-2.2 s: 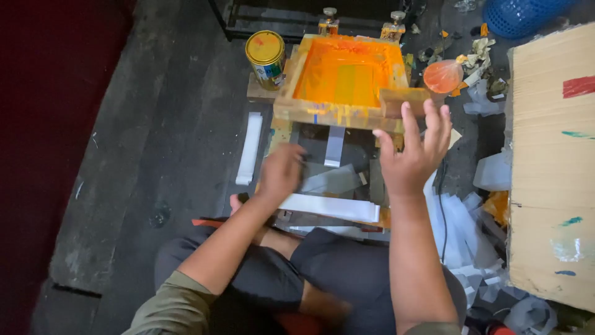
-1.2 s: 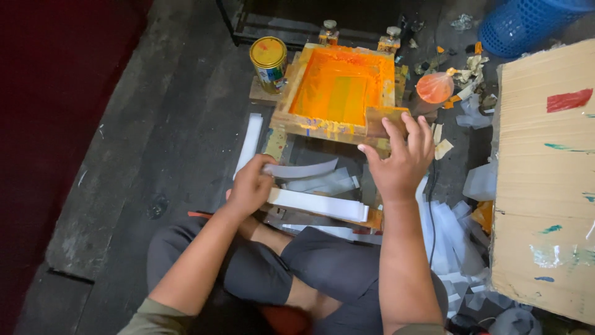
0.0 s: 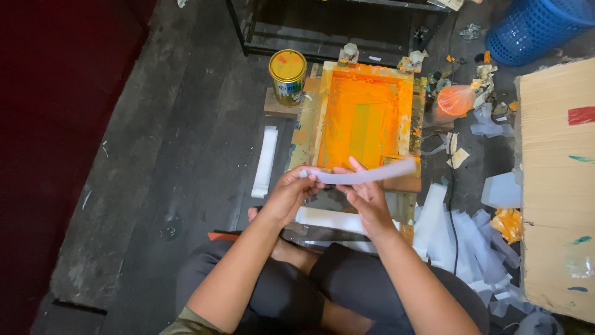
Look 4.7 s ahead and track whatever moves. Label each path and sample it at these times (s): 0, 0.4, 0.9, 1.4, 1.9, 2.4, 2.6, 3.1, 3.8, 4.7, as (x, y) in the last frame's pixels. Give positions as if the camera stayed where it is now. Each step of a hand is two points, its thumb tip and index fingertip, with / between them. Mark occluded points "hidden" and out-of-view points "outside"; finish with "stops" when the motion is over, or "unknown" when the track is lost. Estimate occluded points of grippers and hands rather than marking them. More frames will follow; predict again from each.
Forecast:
translucent white strip: (359, 177) (365, 194) (364, 175) (341, 165) (330, 164) (320, 183) (314, 177) (347, 162) (347, 162) (352, 162)
left hand: (315, 177)/(321, 170) (331, 189)/(335, 189) (316, 169)/(320, 167) (295, 157)/(301, 156) (296, 161)/(311, 147) (345, 185)/(343, 172) (337, 173)/(332, 169) (302, 156)/(312, 158) (301, 160)/(300, 159) (303, 163)/(301, 150)
right hand: (346, 194)/(352, 160) (346, 192)/(345, 168) (381, 172)/(368, 158) (389, 167)/(384, 156) (380, 171)/(381, 163) (345, 189)/(347, 180) (359, 184)/(361, 175) (392, 167)/(395, 161) (391, 170)/(393, 166) (395, 167)/(405, 155)

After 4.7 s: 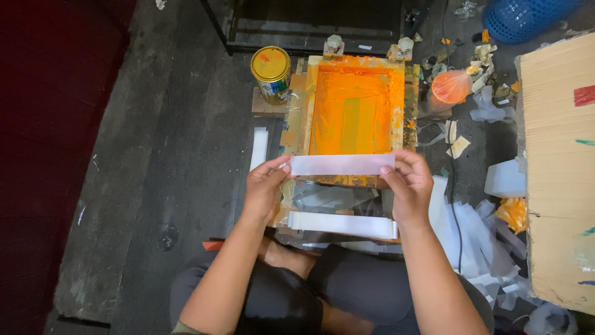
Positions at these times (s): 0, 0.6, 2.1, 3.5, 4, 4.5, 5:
translucent white strip: (338, 165) (346, 169) (382, 206) (320, 168) (319, 165) (308, 170) (285, 191)
left hand: (288, 168)/(286, 155) (291, 172)/(289, 163) (332, 205)/(331, 197) (273, 170)/(261, 163) (268, 166)/(264, 157) (274, 170)/(293, 150) (328, 197)/(333, 183)
right hand: (384, 168)/(394, 154) (378, 179)/(373, 152) (331, 202)/(323, 169) (368, 168)/(356, 158) (361, 171)/(362, 167) (351, 177)/(351, 176) (323, 200)/(326, 199)

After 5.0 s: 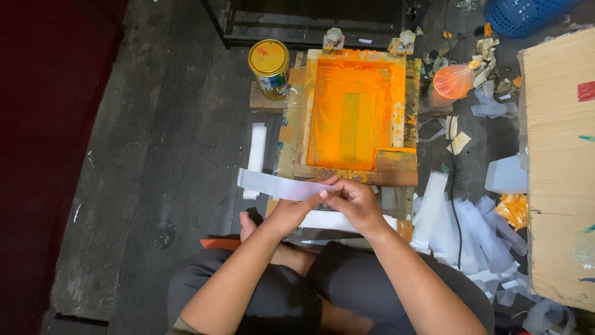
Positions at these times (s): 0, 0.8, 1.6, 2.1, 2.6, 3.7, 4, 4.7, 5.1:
translucent white strip: (284, 188) (306, 179) (347, 164) (355, 161) (357, 160) (311, 167) (253, 161) (234, 146) (246, 157)
left hand: (328, 194)/(333, 180) (317, 179)/(305, 189) (311, 175)/(319, 174) (306, 175)/(309, 170) (307, 175)/(306, 170) (261, 210)/(267, 198) (222, 208)/(236, 210) (225, 179)/(230, 177) (238, 183)/(242, 183)
right hand: (323, 197)/(326, 196) (352, 175)/(357, 178) (392, 158)/(395, 157) (401, 156)/(405, 156) (403, 156)/(406, 155) (357, 138)/(365, 138) (275, 123)/(279, 120) (240, 109)/(236, 99) (249, 125)/(249, 123)

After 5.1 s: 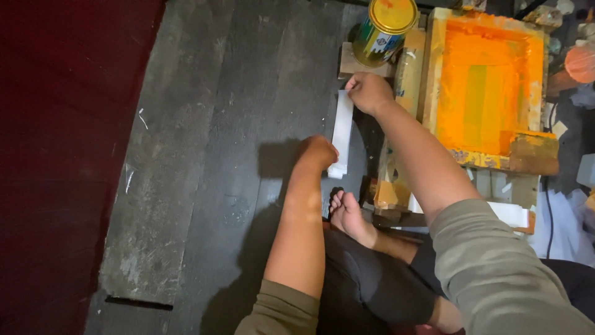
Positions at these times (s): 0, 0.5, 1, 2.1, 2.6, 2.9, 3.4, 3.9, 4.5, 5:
translucent white strip: hidden hidden hidden hidden hidden hidden (471, 215) (480, 218) (488, 217) (556, 173)
left hand: (334, 159)/(337, 160) (342, 165)/(333, 162) (351, 170)/(352, 148) (365, 148)/(342, 103) (456, 221)/(467, 178) (449, 226)/(452, 193) (449, 224)/(444, 196) (452, 224)/(446, 197) (458, 225)/(452, 198) (505, 169)/(502, 146)
right hand: (350, 93)/(348, 90) (355, 96)/(354, 98) (345, 110)/(338, 96) (403, 172)/(389, 147) (572, 210)/(587, 191) (517, 231)/(514, 206) (504, 234)/(499, 210) (521, 239)/(513, 215) (523, 239)/(514, 212) (581, 200)/outside

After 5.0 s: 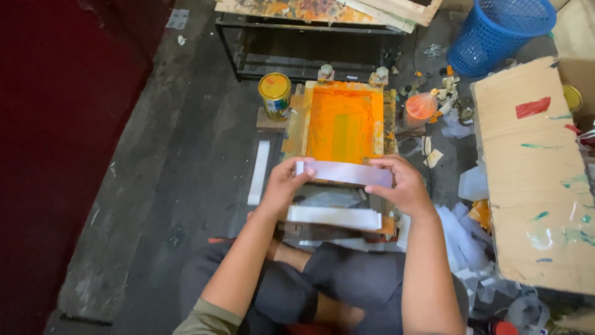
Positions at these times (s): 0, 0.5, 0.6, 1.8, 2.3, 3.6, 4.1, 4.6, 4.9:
translucent white strip: (344, 172) (344, 164) (350, 167) (369, 188) (348, 171) (320, 170) (292, 186) (300, 195) (298, 197)
left hand: (312, 172)/(310, 158) (308, 167)/(308, 164) (308, 165)/(311, 163) (333, 186)/(333, 184) (301, 166)/(302, 170) (278, 161)/(301, 151) (320, 180)/(320, 152) (333, 190)/(340, 172) (333, 192)/(340, 191)
right hand: (363, 189)/(370, 161) (380, 168)/(374, 147) (372, 171)/(362, 152) (341, 184)/(330, 164) (374, 173)/(363, 154) (367, 170)/(368, 165) (341, 188)/(341, 180) (328, 203)/(328, 194) (329, 203)/(328, 194)

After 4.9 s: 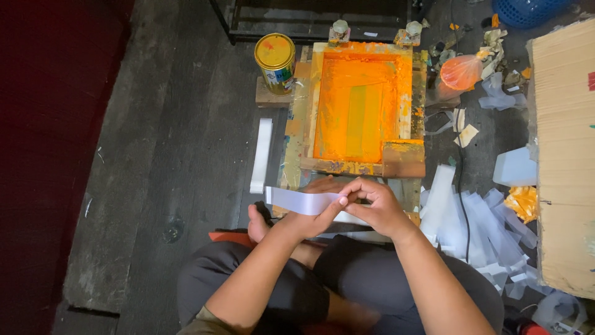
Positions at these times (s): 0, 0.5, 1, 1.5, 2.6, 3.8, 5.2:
translucent white strip: (303, 202) (310, 195) (348, 180) (362, 167) (357, 160) (378, 184) (391, 193)
left hand: (346, 199)/(354, 196) (328, 187)/(343, 187) (323, 184)/(334, 184) (320, 174)/(321, 177) (302, 171)/(308, 154) (330, 174)/(329, 162) (335, 182)/(328, 177)
right hand: (340, 209)/(339, 197) (363, 193)/(363, 182) (404, 171)/(404, 163) (419, 165)/(419, 159) (419, 167)/(414, 160) (377, 186)/(383, 138) (373, 186)/(362, 153)

